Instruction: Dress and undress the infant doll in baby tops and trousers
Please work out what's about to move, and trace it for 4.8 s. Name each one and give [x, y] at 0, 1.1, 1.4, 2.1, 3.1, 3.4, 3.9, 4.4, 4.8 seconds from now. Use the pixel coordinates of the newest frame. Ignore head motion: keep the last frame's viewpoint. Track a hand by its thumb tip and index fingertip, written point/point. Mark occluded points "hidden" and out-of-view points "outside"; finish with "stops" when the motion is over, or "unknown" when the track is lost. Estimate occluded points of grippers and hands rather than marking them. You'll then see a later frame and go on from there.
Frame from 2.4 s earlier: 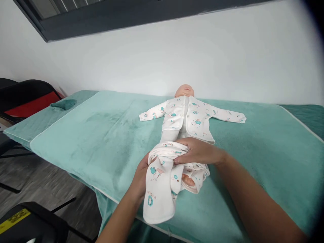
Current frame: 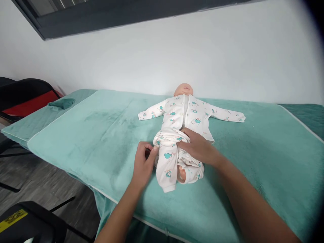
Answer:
white printed baby trousers: [175, 159] [176, 158] [177, 157] [177, 157] [175, 157] [176, 158] [184, 157] [181, 154] [181, 154]
left hand: [155, 147]/[153, 150] [159, 141]/[158, 148] [152, 130]/[154, 134] [167, 121]/[166, 124] [161, 135]/[162, 134] [162, 133]/[164, 134] [166, 145]/[164, 143] [162, 137]/[157, 135] [160, 132]/[160, 135]
right hand: [179, 141]/[178, 138] [178, 143]/[173, 137] [203, 121]/[205, 127] [206, 121]/[207, 128] [196, 156]/[198, 155] [196, 159]/[198, 157] [205, 139]/[209, 141] [199, 140]/[200, 143] [199, 154]/[201, 152]

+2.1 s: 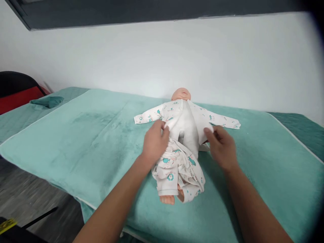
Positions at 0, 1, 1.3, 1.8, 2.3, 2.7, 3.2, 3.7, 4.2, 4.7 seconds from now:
white printed baby trousers: [178, 170] [176, 170] [177, 170] [185, 168] [182, 165] [182, 165] [183, 168] [184, 171] [183, 158] [184, 155]
left hand: [166, 127]/[165, 131] [159, 142]/[160, 141] [160, 140]/[162, 141] [164, 154]/[162, 150] [160, 144]/[155, 142] [158, 139]/[158, 142] [159, 158]/[160, 152] [158, 158]/[157, 154] [161, 122]/[157, 123] [172, 129]/[171, 123]
right hand: [206, 129]/[207, 136] [196, 167]/[197, 164] [196, 170]/[198, 166] [205, 147]/[209, 149] [199, 148]/[199, 151] [199, 164]/[201, 162] [200, 161]/[205, 161] [198, 150]/[202, 145] [203, 137]/[200, 136] [205, 133]/[201, 132]

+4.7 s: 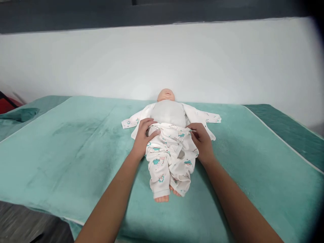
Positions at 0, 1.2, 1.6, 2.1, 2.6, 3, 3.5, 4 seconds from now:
white printed baby trousers: [171, 155] [169, 155] [169, 152] [169, 150] [171, 149] [167, 149] [169, 148] [169, 150]
left hand: [159, 132]/[158, 125] [154, 136]/[156, 131] [154, 136]/[157, 128] [150, 124]/[155, 123] [154, 124]/[159, 123] [157, 128]/[155, 128] [157, 126]/[156, 123] [155, 124]/[152, 120]
right hand: [189, 131]/[187, 130] [183, 131]/[184, 130] [185, 129]/[184, 129] [184, 124]/[191, 126] [181, 117]/[175, 118] [177, 131]/[173, 124] [179, 127]/[175, 123] [179, 126]/[178, 122]

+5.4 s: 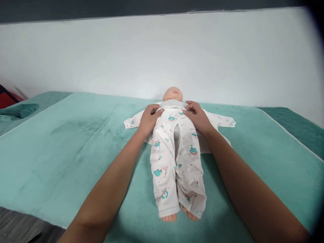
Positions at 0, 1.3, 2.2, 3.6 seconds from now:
white printed baby trousers: [177, 157] [175, 152] [175, 147] [178, 145]
left hand: [161, 111]/[161, 111] [160, 102]/[159, 106] [156, 121]/[159, 113] [162, 124]/[164, 124]
right hand: [183, 112]/[186, 112] [180, 101]/[183, 106] [192, 118]/[190, 113] [188, 121]/[187, 121]

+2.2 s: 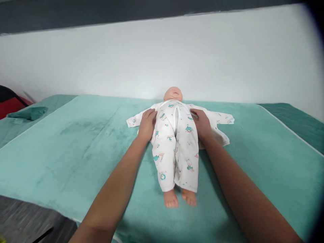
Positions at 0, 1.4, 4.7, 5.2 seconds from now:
left hand: [157, 119]/[160, 112] [163, 122]/[164, 122] unknown
right hand: [191, 116]/[190, 111] [187, 119]/[186, 118] [192, 120]/[193, 119] [192, 117]/[191, 119]

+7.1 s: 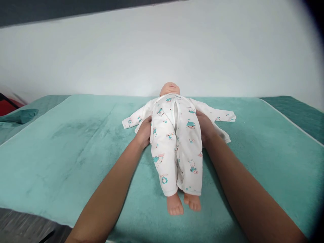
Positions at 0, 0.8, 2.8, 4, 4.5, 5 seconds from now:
white printed baby trousers: [177, 140] [175, 145] [175, 148] [175, 154] [174, 149] [175, 148]
infant doll: [175, 124] [174, 135] [174, 137] [174, 136] [173, 133] [174, 132]
left hand: [161, 120]/[163, 115] [165, 213]/[164, 193] [175, 201]/[184, 192] [146, 167]/[152, 154] [159, 142]/[161, 138] [161, 144]/[161, 140]
right hand: [187, 116]/[184, 108] [189, 214]/[176, 200] unknown

